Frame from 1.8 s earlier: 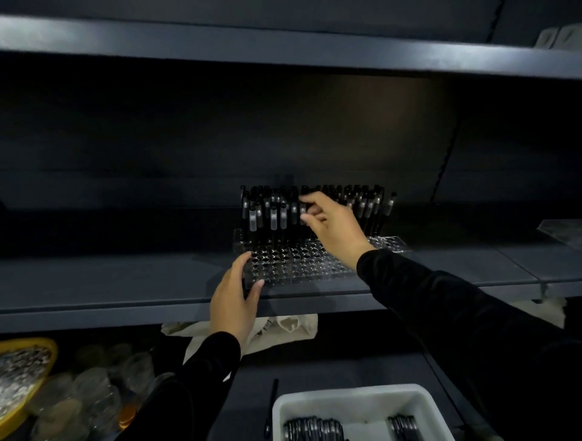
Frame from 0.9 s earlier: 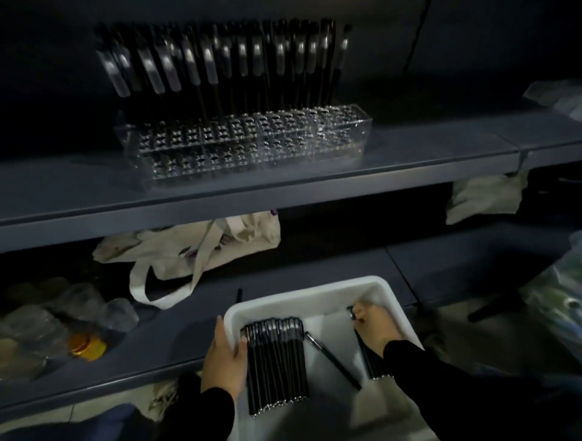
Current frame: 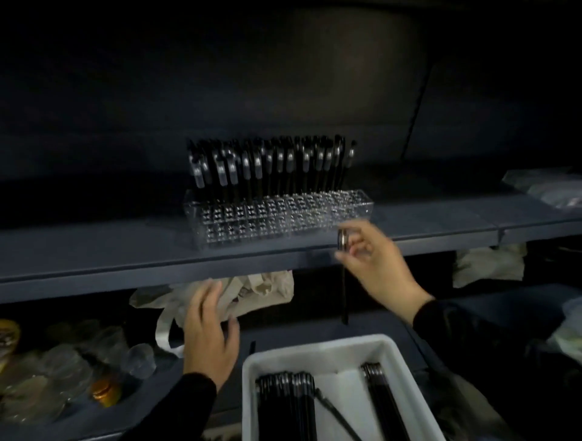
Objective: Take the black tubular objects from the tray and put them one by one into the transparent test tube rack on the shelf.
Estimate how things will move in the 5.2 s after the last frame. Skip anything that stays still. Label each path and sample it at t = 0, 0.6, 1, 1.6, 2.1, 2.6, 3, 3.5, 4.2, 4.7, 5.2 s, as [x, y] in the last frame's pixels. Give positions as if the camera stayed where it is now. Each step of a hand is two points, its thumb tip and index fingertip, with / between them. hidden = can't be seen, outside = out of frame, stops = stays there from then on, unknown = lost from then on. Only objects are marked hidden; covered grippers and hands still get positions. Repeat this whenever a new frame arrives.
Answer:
black pen with clear cap: [344, 275] [279, 160] [267, 174] hidden hidden hidden hidden hidden hidden hidden hidden
black pen with clear cap: hidden hidden hidden hidden [372, 406] [367, 406] [369, 376] [326, 164] [284, 183] stops
left hand: [230, 309]/[217, 282] [222, 233]/[200, 203] [221, 234]/[201, 203] [264, 377]/[244, 336] [261, 388]/[245, 349] [260, 391]/[245, 349] [258, 368]/[237, 332] [227, 230]/[203, 202] [219, 235]/[204, 204] [218, 249]/[192, 210] [264, 385]/[240, 349]
right hand: [336, 255]/[336, 230] [272, 139]/[281, 114] [263, 168]/[259, 137] [363, 292]/[351, 278] [359, 378]/[355, 369] [350, 386]/[351, 386] [352, 352]/[361, 344] [321, 131]/[320, 104] [277, 161]/[281, 158] [307, 185]/[303, 162] [358, 387]/[353, 386]

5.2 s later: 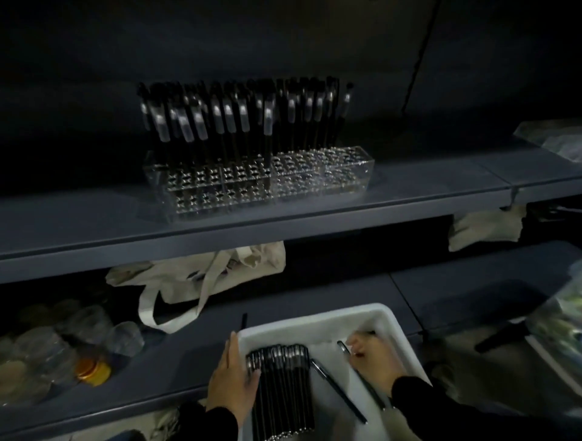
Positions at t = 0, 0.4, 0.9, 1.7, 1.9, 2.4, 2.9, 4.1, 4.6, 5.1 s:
black pen with clear cap: [339, 391] [328, 379] [331, 300] [272, 78] [259, 98] [258, 86] [259, 135] [259, 135] hidden hidden
black pen with clear cap: [363, 376] [363, 376] [363, 376] [363, 376] [363, 376] [363, 376] [363, 376] [335, 270] [285, 86] [278, 130]
left hand: [255, 361]/[228, 325] [253, 366]/[228, 328] [226, 317]/[203, 279] [182, 208]/[160, 168] [182, 207]/[159, 167] [183, 207]/[160, 168] [188, 231]/[152, 185] [226, 301]/[199, 269] [195, 194]/[167, 161] [193, 204]/[158, 165]
right hand: [354, 358]/[349, 358] [327, 368]/[317, 365] [322, 280]/[314, 248] [261, 48]/[277, 39] [248, 59]/[264, 57] [239, 35]/[257, 35] [280, 75]/[285, 110] [337, 264]/[331, 242] [287, 65]/[290, 28] [284, 133]/[268, 88]

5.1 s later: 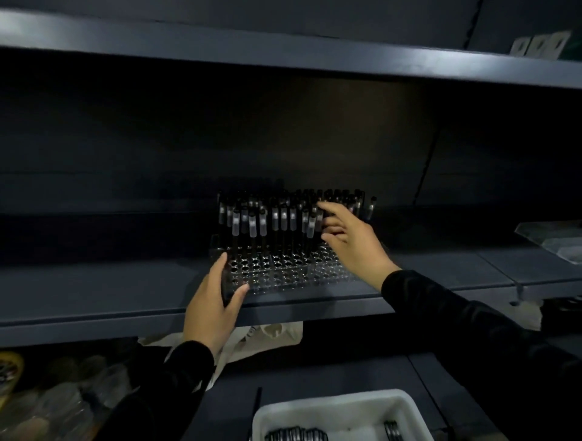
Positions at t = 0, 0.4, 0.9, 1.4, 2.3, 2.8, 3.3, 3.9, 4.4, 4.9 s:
black pen with clear cap: hidden hidden outside [385, 422] [326, 227] [328, 230] [328, 230] [328, 230] hidden hidden
black pen with clear cap: hidden hidden hidden outside outside outside outside [379, 284] [337, 231] [332, 231]
left hand: [247, 284]/[224, 251] [276, 436]/[242, 393] outside/[249, 409] [269, 419]/[246, 378] [247, 286]/[231, 253] [271, 424]/[249, 380] outside/[246, 405] [242, 309]/[215, 276] [255, 277]/[228, 249] [256, 278]/[230, 250]
right hand: [323, 235]/[314, 203] [398, 374]/[389, 363] [391, 440]/[387, 424] [372, 401]/[370, 372] [331, 228]/[322, 202] [377, 382]/[370, 366] outside/[371, 437] [375, 263]/[381, 240] [335, 215]/[337, 197] [334, 223]/[331, 206]

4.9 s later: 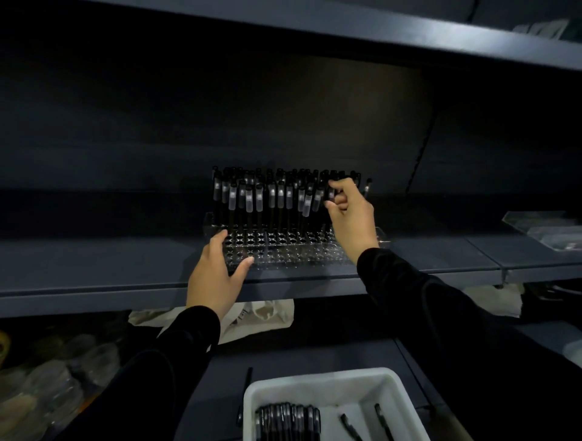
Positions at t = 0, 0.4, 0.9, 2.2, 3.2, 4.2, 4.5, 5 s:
black pen with clear cap: [351, 428] [351, 428] outside [341, 209] [343, 214] stops
black pen with clear cap: [385, 425] [385, 425] [385, 425] [385, 425] [386, 432] [371, 281] [382, 186] [356, 210]
left hand: [250, 254]/[224, 227] [243, 286]/[223, 253] [269, 425]/[243, 381] [246, 257]/[225, 226] [264, 419]/[247, 378] [254, 326]/[229, 298] [247, 256]/[225, 225] [243, 263]/[223, 229]
right hand: [330, 202]/[327, 185] [363, 291]/[353, 278] [356, 431]/[347, 424] [340, 207]/[342, 179] [377, 418]/[370, 393] [365, 281]/[370, 254] [382, 165]/[395, 151] [354, 202]/[355, 188]

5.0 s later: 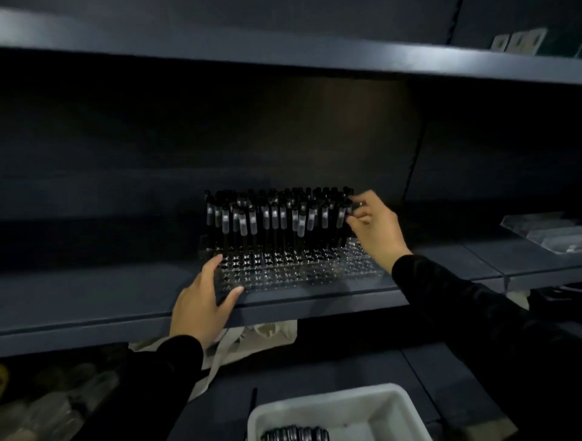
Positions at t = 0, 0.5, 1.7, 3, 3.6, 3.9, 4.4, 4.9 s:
black pen with clear cap: hidden outside outside [368, 208] [358, 225] stops
left hand: [240, 285]/[218, 252] [256, 346]/[218, 311] outside/[251, 401] [248, 278]/[219, 248] [255, 340]/[227, 306] outside/[246, 407] outside/[242, 414] outside/[244, 413]
right hand: [348, 218]/[349, 203] [367, 404]/[364, 383] [327, 435]/[318, 405] [372, 180]/[380, 173] [367, 242]/[367, 216] [379, 379]/[373, 369] outside outside/[302, 437]

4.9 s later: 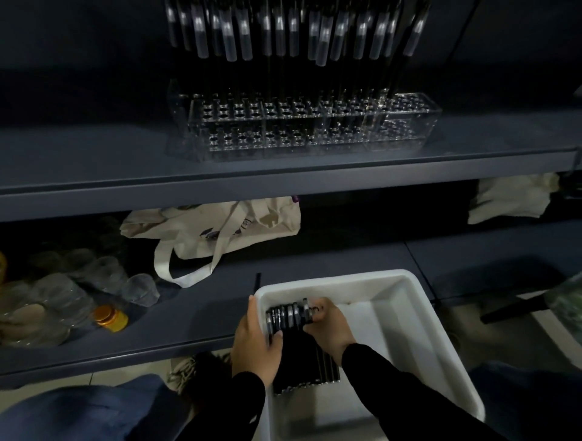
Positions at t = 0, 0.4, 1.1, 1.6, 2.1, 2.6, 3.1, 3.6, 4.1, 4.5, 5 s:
black pen with clear cap: [318, 338] [371, 246] [436, 33] [416, 63] [419, 60] stops
black pen with clear cap: hidden hidden hidden hidden [335, 344] [329, 342] [329, 343] [344, 327] outside [449, 32] [430, 58]
left hand: [278, 329]/[248, 292] [236, 236]/[205, 203] [229, 147]/[199, 99] [229, 145]/[200, 98] [275, 316]/[246, 280] [266, 335]/[244, 290] [265, 337]/[243, 290] [270, 316]/[244, 278] [223, 134]/[169, 79] [235, 141]/[194, 93] [229, 163]/[176, 111]
right hand: [312, 330]/[307, 312] [360, 235]/[361, 181] [440, 12]/outside [412, 62]/[423, 9] [351, 311]/[352, 289] [321, 342]/[329, 331] [327, 332]/[331, 333] [344, 313]/[348, 316] outside [451, 22]/outside [429, 79]/[464, 15]

